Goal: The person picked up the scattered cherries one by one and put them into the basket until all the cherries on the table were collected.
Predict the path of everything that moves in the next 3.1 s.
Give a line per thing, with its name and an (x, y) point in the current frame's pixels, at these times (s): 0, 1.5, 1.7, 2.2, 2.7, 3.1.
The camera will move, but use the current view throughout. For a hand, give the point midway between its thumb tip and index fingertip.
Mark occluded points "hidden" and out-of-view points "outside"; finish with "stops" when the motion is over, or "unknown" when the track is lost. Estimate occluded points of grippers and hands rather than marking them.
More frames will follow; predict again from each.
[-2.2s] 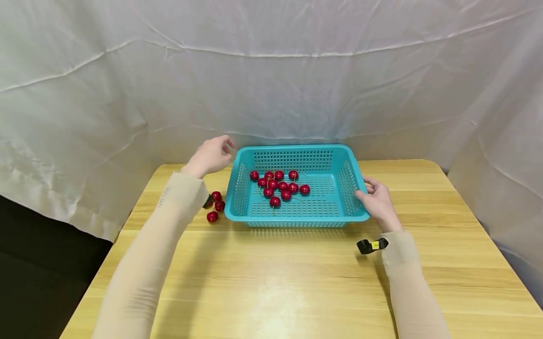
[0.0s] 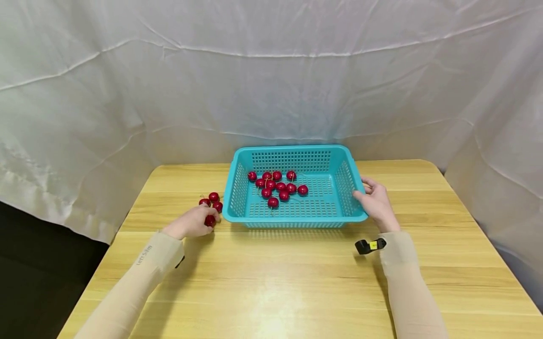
red cherry: (210, 220) (210, 219) (206, 216) (200, 201) (207, 170) (233, 154)
left hand: (217, 226) (213, 225) (210, 222) (204, 208) (212, 177) (237, 161)

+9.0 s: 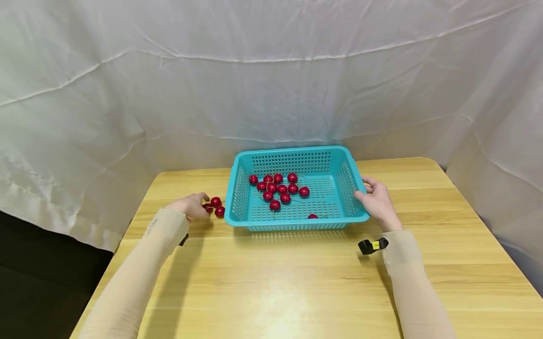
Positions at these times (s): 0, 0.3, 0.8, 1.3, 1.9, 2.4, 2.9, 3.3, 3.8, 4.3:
red cherry: (208, 208) (209, 208) (208, 208) (208, 208) (206, 207) (204, 206) (200, 206) (198, 205) (195, 200) (192, 188)
left hand: (210, 209) (212, 210) (211, 210) (212, 214) (211, 216) (208, 217) (205, 215) (203, 214) (202, 211) (198, 199)

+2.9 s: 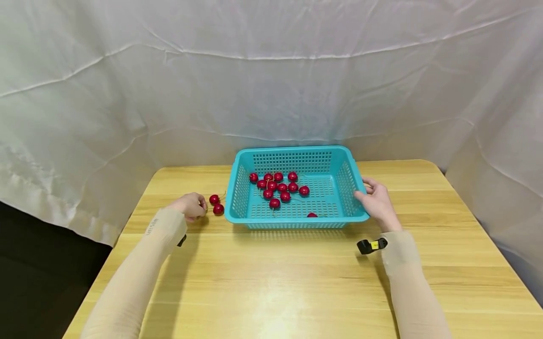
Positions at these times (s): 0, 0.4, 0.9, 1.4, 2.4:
red cherry: (200, 202) (199, 201) (195, 197) (193, 184) (246, 153)
left hand: (205, 212) (203, 211) (202, 207) (198, 195) (251, 161)

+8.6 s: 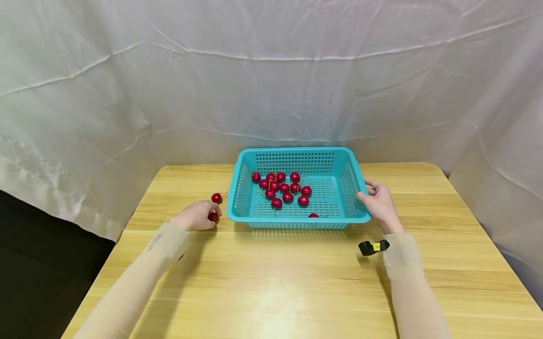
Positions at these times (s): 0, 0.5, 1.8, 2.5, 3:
red cherry: (213, 217) (214, 216) (205, 206) (207, 169) (241, 162)
left hand: (219, 220) (218, 222) (207, 212) (210, 177) (243, 170)

